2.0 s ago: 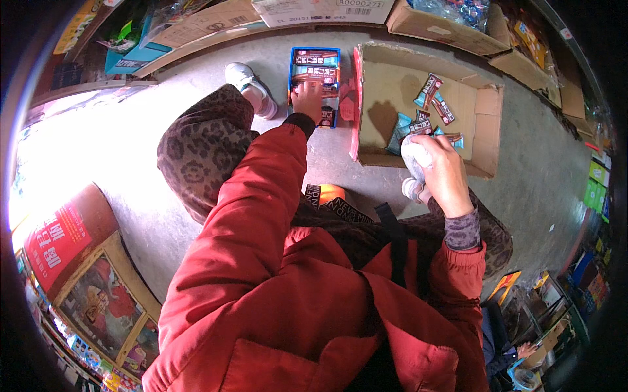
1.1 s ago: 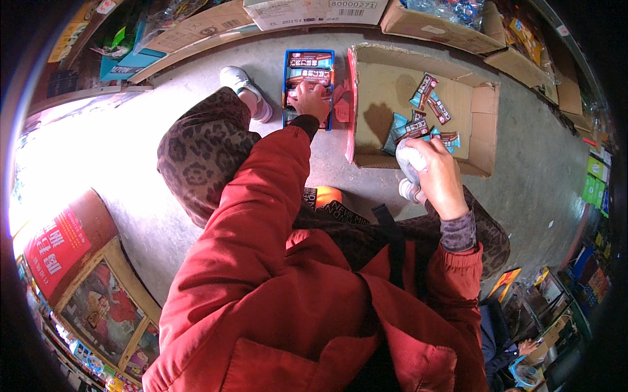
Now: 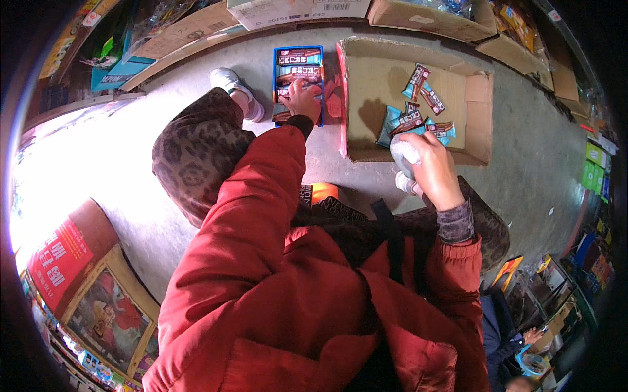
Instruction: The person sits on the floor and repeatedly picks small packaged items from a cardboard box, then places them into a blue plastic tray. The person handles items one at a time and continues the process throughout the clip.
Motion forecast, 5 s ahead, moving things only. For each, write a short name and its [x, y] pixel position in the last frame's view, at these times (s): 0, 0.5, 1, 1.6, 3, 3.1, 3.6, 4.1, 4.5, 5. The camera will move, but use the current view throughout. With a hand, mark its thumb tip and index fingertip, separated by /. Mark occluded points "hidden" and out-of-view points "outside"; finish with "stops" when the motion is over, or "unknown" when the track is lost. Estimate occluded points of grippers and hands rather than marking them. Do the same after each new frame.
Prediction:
white wiping cloth: [403, 153] [402, 150] [404, 156] [404, 153] [400, 167] [399, 166] [400, 166] [395, 164] [402, 162] [405, 160]
left hand: [314, 99]/[318, 93] [309, 112]/[305, 91] [312, 114]/[306, 92] [309, 106]/[306, 91] [312, 111]/[318, 98] [313, 111]/[319, 98] [314, 114]/[317, 90] [311, 113]/[318, 92] [315, 107]/[315, 86] [319, 115]/[312, 90]
right hand: [414, 158]/[402, 139] [411, 153]/[399, 137] [412, 153]/[403, 142] [410, 152]/[403, 139] [406, 166]/[400, 154] [406, 166]/[400, 154] [405, 164]/[398, 154] [399, 166]/[394, 156] [401, 163]/[397, 154] [410, 161]/[402, 145]

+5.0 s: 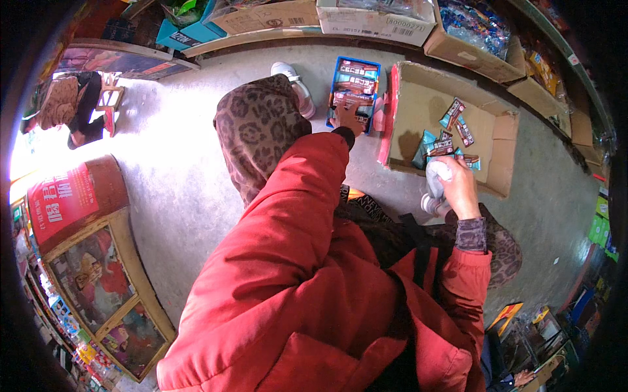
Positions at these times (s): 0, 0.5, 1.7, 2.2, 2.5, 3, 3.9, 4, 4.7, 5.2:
white wiping cloth: [438, 174] [435, 176] [432, 176] [431, 173] [430, 173] [430, 173] [429, 173] [429, 173] [484, 178] [505, 206]
left hand: [362, 128]/[360, 104] [353, 116]/[353, 104] [359, 108]/[363, 101] [361, 119]/[371, 108] [361, 123]/[370, 107] [362, 123]/[369, 111] [358, 128]/[356, 107] [358, 128]/[357, 107] [361, 110]/[365, 100] [421, 155]/[423, 144]
right hand: [442, 176]/[437, 160] [439, 177]/[436, 162] [437, 179]/[433, 161] [435, 177]/[431, 160] [434, 176]/[430, 160] [434, 177]/[430, 161] [432, 178]/[430, 158] [433, 178]/[430, 158] [491, 183]/[493, 160] [513, 221]/[516, 189]

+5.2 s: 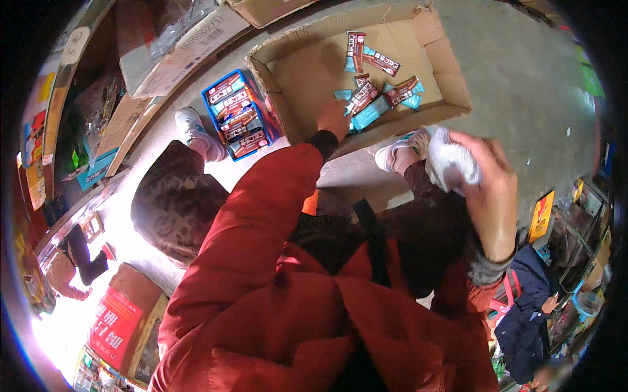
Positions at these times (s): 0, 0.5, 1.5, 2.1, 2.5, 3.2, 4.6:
white wiping cloth: [450, 162] [451, 157] [392, 139] [387, 137] [392, 140] [389, 138] [385, 138]
brown and teal snack bar: [361, 99] [349, 98] [244, 94] [235, 102] stops
left hand: [350, 115]/[346, 102] [362, 108]/[353, 98] [250, 96]/[251, 94] [237, 100]/[232, 106] [265, 92]/[241, 86] [261, 93]/[244, 91] [262, 94]/[244, 93]
right hand: [475, 172]/[457, 132] [477, 177]/[458, 136] [401, 135]/[386, 108] [395, 136]/[379, 107] [402, 139]/[384, 112] [397, 138]/[381, 111] [395, 138]/[377, 112]

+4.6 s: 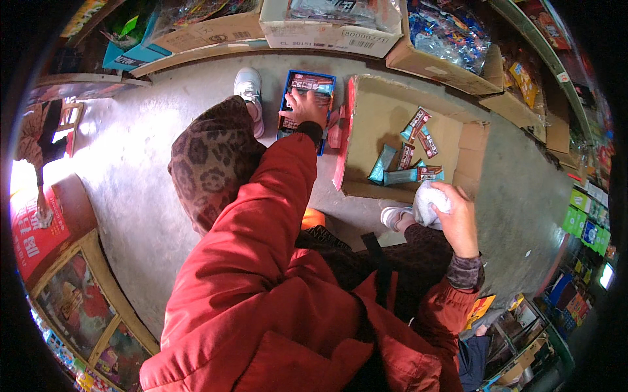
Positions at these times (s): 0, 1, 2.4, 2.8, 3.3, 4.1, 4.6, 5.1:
white wiping cloth: [430, 203] [431, 204] [464, 226] [467, 226] [463, 224] [397, 178] [387, 165] [362, 177]
brown and teal snack bar: [383, 164] [383, 164] [383, 164] [381, 157] [380, 152] [394, 161] [372, 169] [361, 151]
left hand: [325, 107]/[310, 96] [326, 126]/[327, 117] [386, 170]/[381, 160] [382, 167]/[369, 148] [381, 163]/[370, 145] [388, 140]/[402, 148] [371, 144]/[387, 140] [355, 134]/[370, 137]
right hand: [434, 206]/[435, 184] [436, 200]/[437, 181] [475, 238]/[480, 209] [474, 248]/[479, 213] [469, 247]/[473, 210] [406, 184]/[403, 174] [390, 162]/[389, 152] [364, 179]/[356, 173]

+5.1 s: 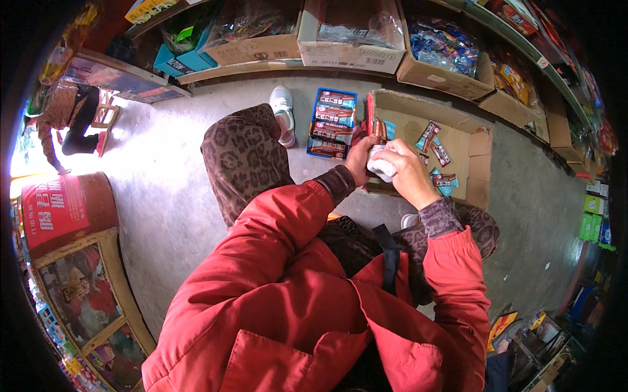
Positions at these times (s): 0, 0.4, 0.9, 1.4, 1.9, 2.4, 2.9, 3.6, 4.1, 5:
white wiping cloth: [382, 164] [401, 157] [413, 160] [410, 167] [410, 172] [407, 173] stops
brown and teal snack bar: [380, 145] [389, 156] [357, 132] [339, 114] [334, 112] [334, 112] [335, 107] stops
left hand: [374, 136]/[387, 138] [386, 136]/[398, 138] [350, 120]/[357, 123] [329, 107]/[331, 110] [334, 115]/[328, 112] [333, 106]/[328, 110] [333, 106]/[327, 102] [353, 113]/[338, 96] [355, 107]/[334, 96] [349, 110]/[331, 98]
right hand: [383, 166]/[376, 160] [407, 150]/[399, 137] [424, 155]/[414, 140] [424, 170]/[411, 152] [428, 180]/[412, 158] [424, 182]/[408, 161] [421, 182]/[406, 162] [420, 184]/[405, 163] [422, 184]/[405, 164] [416, 181]/[404, 165]

